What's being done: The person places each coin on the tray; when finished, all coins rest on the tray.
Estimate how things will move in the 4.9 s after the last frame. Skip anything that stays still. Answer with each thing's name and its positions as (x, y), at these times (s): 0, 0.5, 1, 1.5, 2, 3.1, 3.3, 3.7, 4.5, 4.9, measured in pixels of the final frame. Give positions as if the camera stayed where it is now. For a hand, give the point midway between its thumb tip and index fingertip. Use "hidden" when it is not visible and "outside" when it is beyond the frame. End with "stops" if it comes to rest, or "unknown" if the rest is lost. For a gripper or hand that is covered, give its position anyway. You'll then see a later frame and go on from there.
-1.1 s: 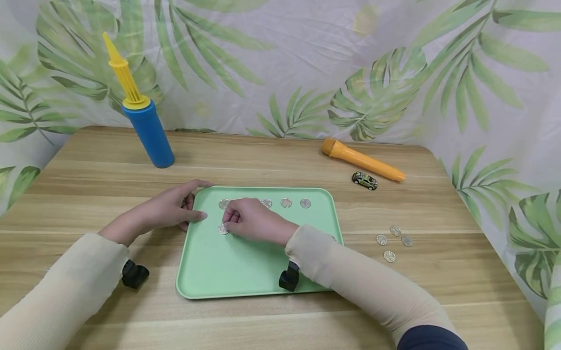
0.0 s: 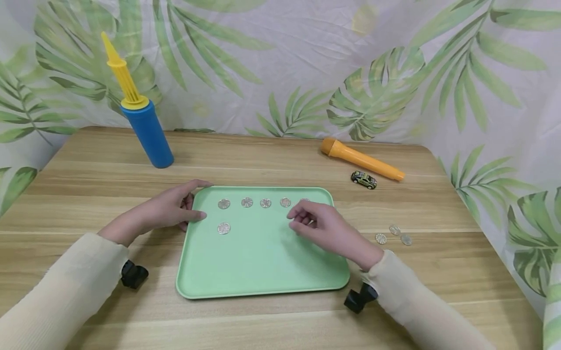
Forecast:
silver coin: (380, 238) (380, 238) (380, 237) (379, 237) (381, 239) (345, 219) (327, 217) (289, 215) (248, 225) (247, 225)
right hand: (280, 222) (334, 223) (362, 234) (365, 239) (367, 239) (333, 219) (316, 217) (280, 214) (241, 223) (240, 225)

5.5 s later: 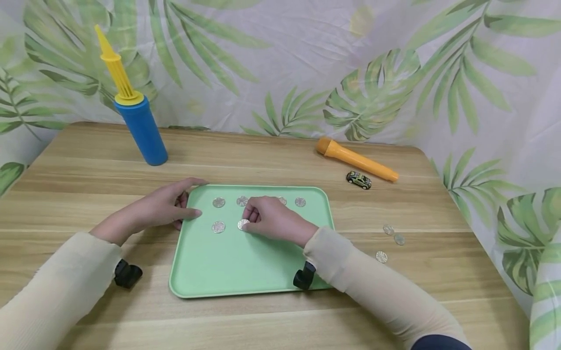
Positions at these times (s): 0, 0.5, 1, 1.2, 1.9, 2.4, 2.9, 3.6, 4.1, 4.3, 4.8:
silver coin: (381, 257) (381, 257) (381, 257) (381, 257) (381, 256) (381, 256) (381, 256) (381, 257) (375, 247) (368, 240) (337, 222)
right hand: (235, 225) (234, 224) (245, 222) (260, 222) (345, 234) (365, 256) (366, 256) (367, 257) (362, 247) (355, 239) (325, 222)

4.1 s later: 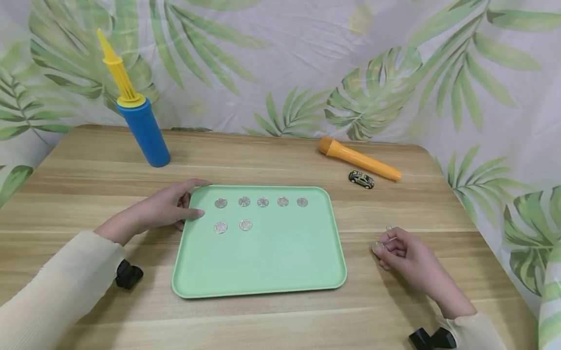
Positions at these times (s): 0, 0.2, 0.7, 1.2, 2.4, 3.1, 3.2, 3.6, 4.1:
silver coin: (378, 247) (371, 240) (338, 222) (299, 220) (266, 225) stops
right hand: (365, 247) (358, 239) (327, 222) (289, 219) (257, 225) (256, 222) (258, 220) (283, 217) (333, 219)

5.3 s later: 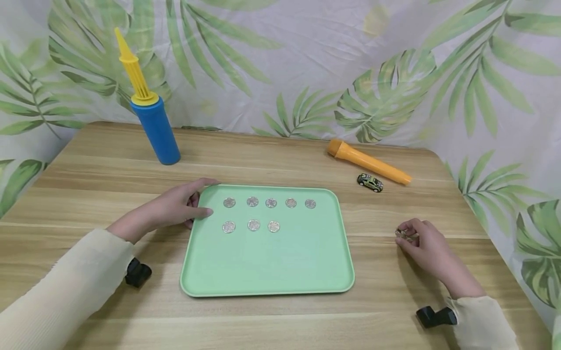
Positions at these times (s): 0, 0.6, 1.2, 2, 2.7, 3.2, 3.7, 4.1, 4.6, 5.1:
silver coin: (401, 232) (400, 233) (399, 231) (362, 216) (299, 223) (295, 228) stops
right hand: (385, 234) (387, 234) (385, 231) (351, 216) (290, 223) (285, 226) (286, 227) (290, 223) (326, 224) (371, 233)

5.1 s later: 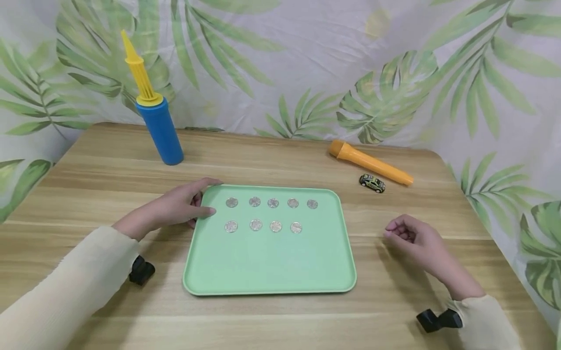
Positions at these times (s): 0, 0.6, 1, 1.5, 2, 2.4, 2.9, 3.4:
silver coin: (416, 247) (416, 247) (415, 247) (415, 248) (413, 241) (391, 229) (341, 217) (314, 227)
right hand: (373, 233) (406, 245) (401, 249) (402, 248) (398, 240) (379, 229) (332, 219) (306, 227)

